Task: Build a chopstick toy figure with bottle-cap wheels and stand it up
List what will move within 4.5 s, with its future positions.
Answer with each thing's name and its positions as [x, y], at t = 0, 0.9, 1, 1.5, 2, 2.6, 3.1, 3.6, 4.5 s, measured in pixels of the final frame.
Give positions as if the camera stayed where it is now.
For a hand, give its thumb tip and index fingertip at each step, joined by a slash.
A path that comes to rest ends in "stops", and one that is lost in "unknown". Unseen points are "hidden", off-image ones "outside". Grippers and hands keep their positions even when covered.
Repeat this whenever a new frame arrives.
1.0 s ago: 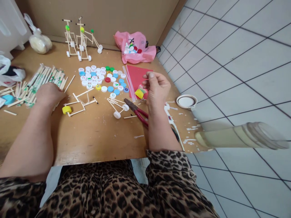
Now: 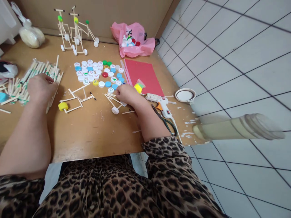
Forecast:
long wooden chopstick: [55, 74] [52, 71] [51, 68] [103, 67] [109, 81] [108, 82] [109, 84] [112, 87] [128, 78]
short wooden stick piece: [128, 112] [128, 112] [138, 112] [115, 88] [113, 95] [119, 84] [110, 95] [107, 104] [98, 103]
thin wooden skewer: [115, 95] [131, 116] [131, 112] [127, 85] hidden hidden hidden hidden hidden
left hand: [55, 86]/[53, 82] [52, 84]/[52, 80] [52, 82]/[51, 78] [105, 85]/[98, 78] [114, 95]/[108, 90] [116, 97]/[107, 95] [117, 98]/[108, 97] [115, 100]/[109, 99] [101, 95]/[102, 96]
right hand: [120, 95]/[116, 98] [132, 112]/[129, 115] [132, 109]/[129, 112] [110, 84]/[117, 88] [105, 97]/[107, 99] [111, 77]/[114, 88] [103, 95]/[107, 97] [100, 88]/[110, 97] [114, 80]/[119, 89]

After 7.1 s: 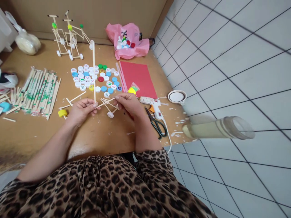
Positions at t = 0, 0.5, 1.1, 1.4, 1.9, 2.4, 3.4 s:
long wooden chopstick: [94, 74] [82, 65] [89, 69] [86, 69] [84, 67] [105, 76] [100, 67]
thin wooden skewer: [105, 103] [105, 102] [107, 105] [107, 104] [107, 104] [106, 103] [117, 94]
left hand: [103, 105]/[96, 104] [98, 104]/[92, 102] [100, 111]/[94, 107] [99, 109]/[94, 105] [99, 108]/[95, 104] [98, 106]/[95, 103] [97, 100]/[93, 102]
right hand: [111, 94]/[114, 103] [113, 98]/[116, 103] [117, 101]/[118, 103] [118, 99]/[119, 101] [117, 102]/[117, 101] [115, 103]/[115, 103] [121, 89]/[124, 96]

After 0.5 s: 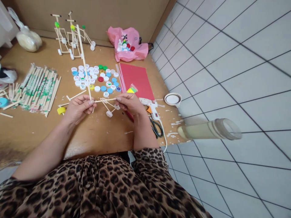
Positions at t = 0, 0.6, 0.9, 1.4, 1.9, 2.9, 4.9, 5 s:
long wooden chopstick: [84, 63] [91, 68] [89, 68] [87, 65] [106, 76] [102, 67] [127, 81] [128, 81]
short wooden stick piece: [94, 108] hidden hidden hidden [94, 108] [94, 107] [96, 100] [98, 99]
thin wooden skewer: [105, 101] [107, 104] [107, 103] [107, 102] [106, 102] [116, 93] hidden hidden
left hand: [98, 102]/[93, 100] [100, 109]/[94, 105] [99, 107]/[94, 104] [100, 106]/[95, 102] [98, 105]/[95, 102] [98, 98]/[94, 100] [103, 109]/[105, 111] [103, 109]/[105, 111]
right hand: [113, 97]/[116, 103] [116, 100]/[118, 102] [117, 98]/[118, 101] [117, 101]/[117, 101] [114, 102]/[115, 102] [120, 89]/[123, 96] [95, 106]/[95, 105] unknown

